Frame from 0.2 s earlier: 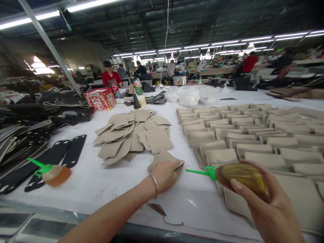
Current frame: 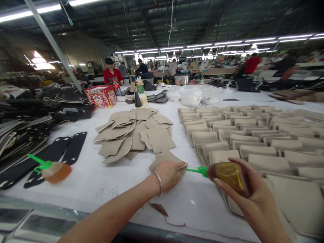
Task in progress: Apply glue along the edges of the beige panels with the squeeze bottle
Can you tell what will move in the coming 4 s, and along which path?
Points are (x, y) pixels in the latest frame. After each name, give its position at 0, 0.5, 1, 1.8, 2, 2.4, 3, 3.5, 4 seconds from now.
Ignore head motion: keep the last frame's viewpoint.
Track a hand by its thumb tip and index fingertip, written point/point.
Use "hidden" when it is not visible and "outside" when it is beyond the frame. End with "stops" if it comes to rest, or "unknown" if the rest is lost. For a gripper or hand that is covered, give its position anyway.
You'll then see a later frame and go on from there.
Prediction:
squeeze glue bottle with green nozzle: (226, 177) (215, 174) (218, 175) (217, 180) (218, 181) (215, 192) (216, 188) (218, 172) (220, 180)
right hand: (218, 177)/(229, 162) (206, 174)/(215, 159) (211, 175)/(219, 161) (211, 180)/(217, 166) (211, 181)/(218, 166) (209, 190)/(214, 173) (211, 191)/(217, 174) (211, 175)/(221, 162) (214, 180)/(222, 166)

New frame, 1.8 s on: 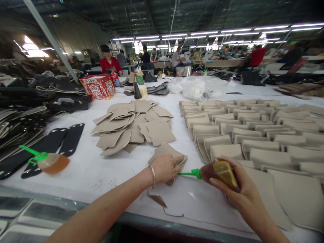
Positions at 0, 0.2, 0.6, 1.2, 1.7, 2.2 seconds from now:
squeeze glue bottle with green nozzle: (219, 174) (220, 175) (215, 186) (217, 183) (220, 167) (221, 175)
right hand: (213, 174)/(219, 160) (213, 175)/(220, 161) (210, 184)/(216, 167) (212, 185)/(219, 169) (212, 169)/(223, 156) (215, 174)/(224, 161)

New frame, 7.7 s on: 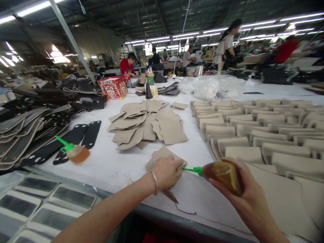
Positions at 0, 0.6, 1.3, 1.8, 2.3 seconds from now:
squeeze glue bottle with green nozzle: (222, 175) (221, 177) (214, 192) (218, 185) (222, 176)
right hand: (213, 176)/(223, 161) (213, 178)/(221, 163) (210, 193)/(216, 174) (211, 186)/(219, 171) (217, 179)/(226, 165)

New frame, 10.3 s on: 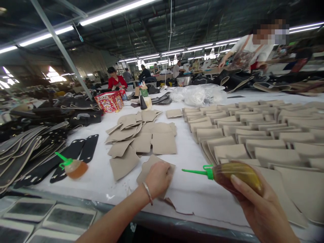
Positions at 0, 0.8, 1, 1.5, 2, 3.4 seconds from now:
squeeze glue bottle with green nozzle: (235, 178) (230, 175) (217, 169) (200, 162) (203, 161) (202, 182)
left hand: (167, 175)/(168, 177) (165, 171)/(170, 171) (168, 169)/(172, 171) (168, 169)/(175, 169) stops
right hand: (232, 175)/(234, 163) (224, 174)/(231, 160) (209, 170)/(219, 155) (193, 165)/(200, 150) (196, 164)/(204, 151) (196, 180)/(201, 166)

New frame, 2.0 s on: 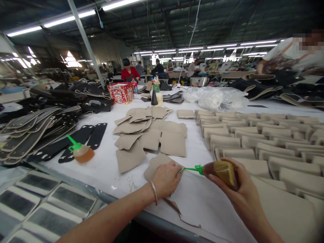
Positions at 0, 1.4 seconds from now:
squeeze glue bottle with green nozzle: (220, 173) (216, 196)
right hand: (212, 174)/(221, 162) (210, 193)/(216, 177)

